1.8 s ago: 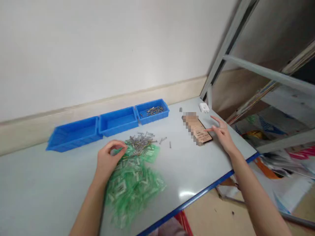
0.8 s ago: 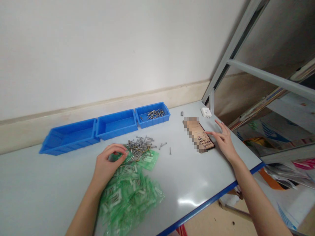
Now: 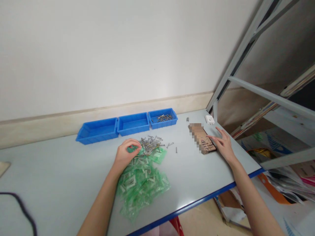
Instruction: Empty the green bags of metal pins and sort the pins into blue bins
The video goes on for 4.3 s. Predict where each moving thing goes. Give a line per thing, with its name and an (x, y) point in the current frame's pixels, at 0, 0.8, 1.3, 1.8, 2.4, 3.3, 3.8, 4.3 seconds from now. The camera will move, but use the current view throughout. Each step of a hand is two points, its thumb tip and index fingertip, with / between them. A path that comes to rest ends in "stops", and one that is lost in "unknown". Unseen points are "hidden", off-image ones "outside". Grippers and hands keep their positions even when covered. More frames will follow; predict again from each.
right hand: (213, 138)/(208, 137) (163, 151)/(161, 149) (147, 155)/(148, 155) (145, 147)/(146, 148) (143, 146)/(146, 148) (147, 141)/(147, 148) (145, 142)/(145, 145) (145, 141)/(145, 143)

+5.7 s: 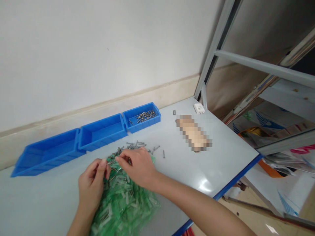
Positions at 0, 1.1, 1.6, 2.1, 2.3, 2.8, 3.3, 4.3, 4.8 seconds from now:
small bunch of metal pins: (116, 159) (114, 159) (114, 160) (115, 158) (117, 158) (116, 166) (139, 149) (119, 166) (136, 161)
left hand: (107, 160)/(106, 175) (105, 161)/(104, 178) (105, 160)/(104, 179) (107, 160)/(106, 176) (110, 162)/(108, 174) (106, 168)/(107, 176) (76, 183)/(54, 157) (65, 194)/(49, 213) (65, 183)/(50, 207)
right hand: (115, 158)/(120, 165) (114, 160)/(119, 166) (114, 160)/(119, 167) (115, 159)/(118, 164) (117, 159)/(120, 164) (114, 169)/(120, 174) (134, 147)/(141, 153) (119, 169)/(122, 167) (137, 165)/(137, 165)

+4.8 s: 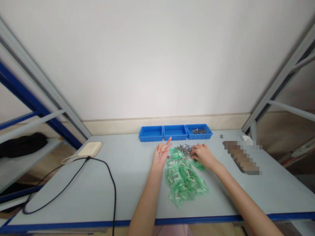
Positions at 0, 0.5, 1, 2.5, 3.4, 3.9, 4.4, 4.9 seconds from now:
small bunch of metal pins: (191, 155) (190, 146) (189, 146) (188, 146) stops
left hand: (164, 145)/(158, 153) (171, 145)/(169, 147) (186, 148)/(185, 156) (185, 145)/(183, 152) (186, 145)/(181, 155) stops
right hand: (192, 157)/(192, 157) (190, 146)/(190, 148) (190, 146)/(189, 149) (188, 145)/(186, 148) (188, 145)/(188, 151) stops

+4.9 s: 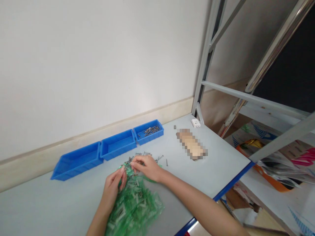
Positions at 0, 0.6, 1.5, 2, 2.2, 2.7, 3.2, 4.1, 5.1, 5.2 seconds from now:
small bunch of metal pins: (130, 163) (129, 164) (128, 166) (130, 166) (133, 164) (149, 129) hidden hidden hidden hidden
left hand: (125, 167)/(123, 185) (122, 167)/(120, 182) (122, 166)/(118, 186) (123, 166)/(122, 185) (119, 167)/(125, 178) (119, 174)/(120, 170) (128, 183)/(127, 181) (125, 176)/(126, 176) stops
right hand: (131, 164)/(133, 171) (129, 164)/(128, 167) (128, 166)/(129, 171) (130, 166)/(132, 171) (132, 165)/(136, 172) (148, 127)/(153, 136) (206, 159)/(202, 153) (208, 162)/(203, 156) (199, 150)/(196, 146) (197, 145)/(194, 140)

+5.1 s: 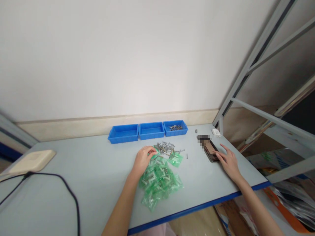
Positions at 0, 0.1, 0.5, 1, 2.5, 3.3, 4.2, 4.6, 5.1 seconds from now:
left hand: (156, 152)/(156, 154) (156, 152)/(156, 154) (154, 152)/(156, 152) (155, 152)/(157, 151) (155, 147)/(155, 149) (156, 145)/(153, 144) stops
right hand: (216, 154)/(213, 150) (215, 149)/(211, 145) (218, 146)/(212, 143) (223, 164)/(218, 161) (157, 146)/(156, 153) (159, 145)/(158, 153) (161, 145)/(162, 154) stops

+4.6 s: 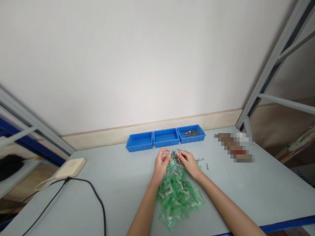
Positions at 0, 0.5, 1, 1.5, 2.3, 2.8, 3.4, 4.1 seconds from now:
small bunch of metal pins: (178, 154) (177, 154) (190, 135) hidden hidden hidden hidden hidden
small bunch of metal pins: hidden hidden hidden hidden (177, 157) (177, 155) (180, 154) (187, 140)
left hand: (171, 154)/(170, 152) (170, 154)/(169, 153) (161, 154)/(163, 154) (164, 152)/(167, 153) (175, 158)/(177, 159) (174, 154)/(174, 164) (175, 155)/(174, 165) (169, 152)/(170, 151)
right hand: (177, 153)/(179, 162) (176, 154)/(179, 162) (188, 137)/(188, 133) (181, 166)/(183, 165) (178, 158)/(179, 160) (179, 154)/(182, 162) (180, 153)/(182, 162) (186, 139)/(186, 146)

